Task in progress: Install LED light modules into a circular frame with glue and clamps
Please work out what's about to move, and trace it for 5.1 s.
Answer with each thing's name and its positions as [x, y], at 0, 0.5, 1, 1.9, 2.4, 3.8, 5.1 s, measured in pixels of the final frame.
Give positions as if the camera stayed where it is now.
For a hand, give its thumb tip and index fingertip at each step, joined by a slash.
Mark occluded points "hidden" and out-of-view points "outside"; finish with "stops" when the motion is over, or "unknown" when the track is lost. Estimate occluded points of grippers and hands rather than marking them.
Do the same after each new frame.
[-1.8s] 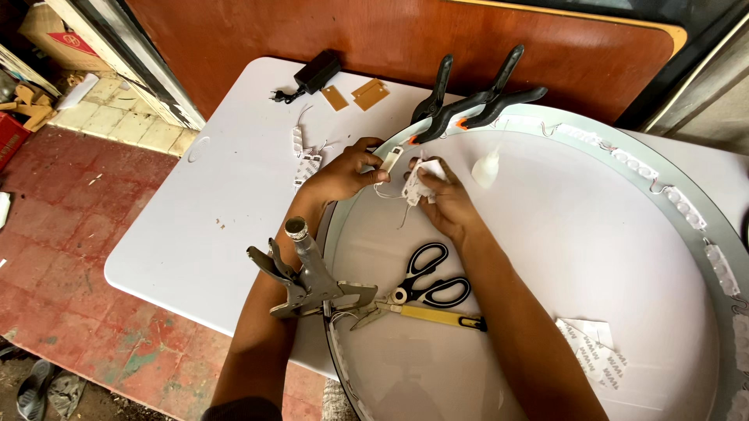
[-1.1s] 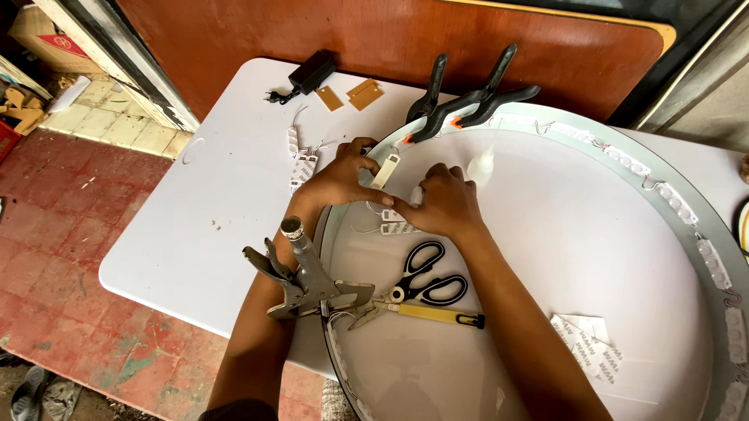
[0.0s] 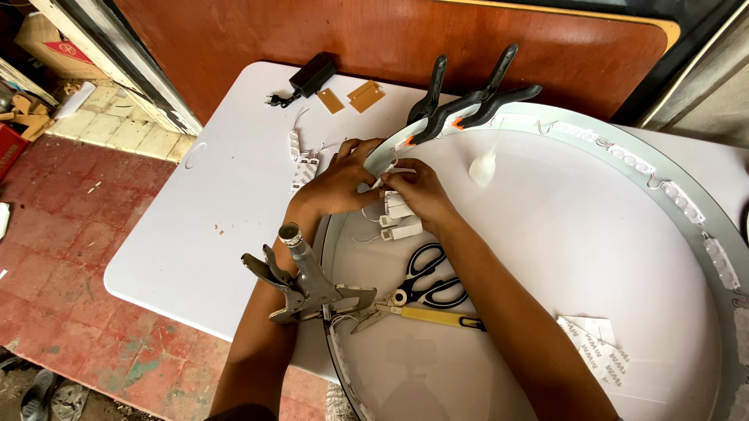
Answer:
left hand: [383, 195]/[377, 195] [375, 195]/[366, 182] [364, 186]/[364, 177] [361, 188]/[363, 178] [365, 183]/[369, 155] [369, 179]/[366, 175] [369, 178]/[367, 176]
right hand: [378, 175]/[391, 164] [376, 165]/[385, 168] [373, 162]/[381, 163] [371, 161]/[380, 163] [370, 161]/[380, 164] [398, 165]/[394, 156] [462, 175]/[471, 179]

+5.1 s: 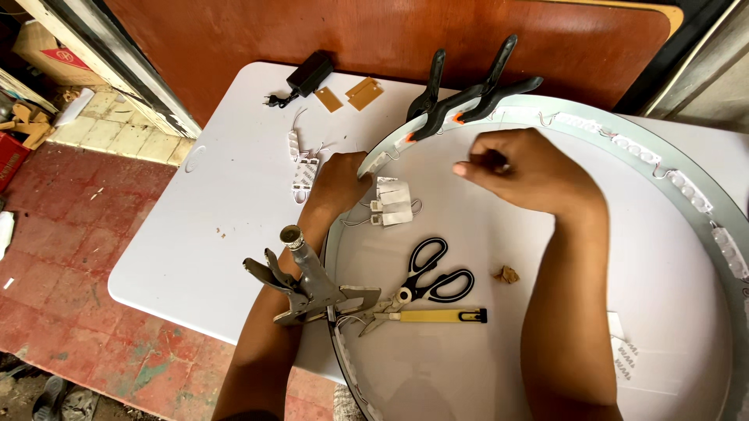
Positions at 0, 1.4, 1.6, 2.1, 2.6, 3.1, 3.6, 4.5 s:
white glue bottle: hidden [438, 160] [431, 161] [427, 160] [430, 158] [443, 150] [489, 147] [568, 137]
left hand: [370, 176]/[368, 174] [361, 186]/[362, 177] [358, 190]/[361, 181] [359, 189]/[358, 180] [358, 190]/[359, 180] [359, 190]/[357, 181] [357, 189]/[358, 181] [355, 190]/[357, 193]
right hand: [465, 170]/[474, 174] [440, 162]/[440, 164] [432, 162]/[435, 167] [425, 165]/[429, 167] [430, 164]/[432, 166] [441, 153]/[445, 154] [487, 148]/[487, 146] [561, 115]/[603, 107]

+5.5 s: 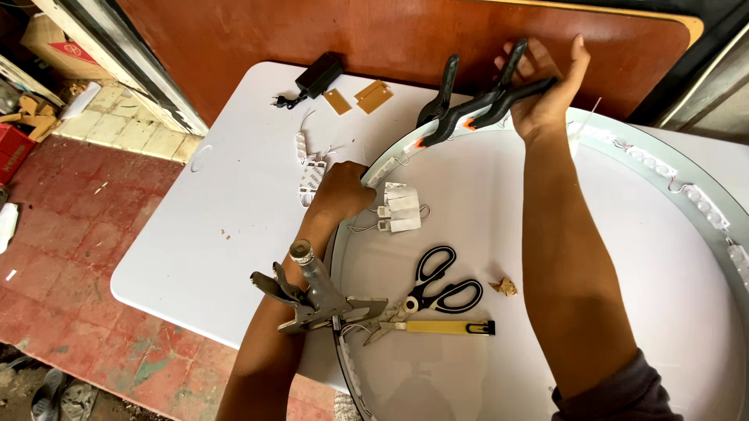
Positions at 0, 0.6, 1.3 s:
black spring clamp with orange tips: [506, 94] [498, 60] [394, 146]
left hand: [366, 194]/[367, 195] [366, 193]/[368, 193] [372, 196]/[374, 165]
right hand: [579, 41]/[525, 43] [572, 2]/[552, 27] [405, 121]/[387, 91]

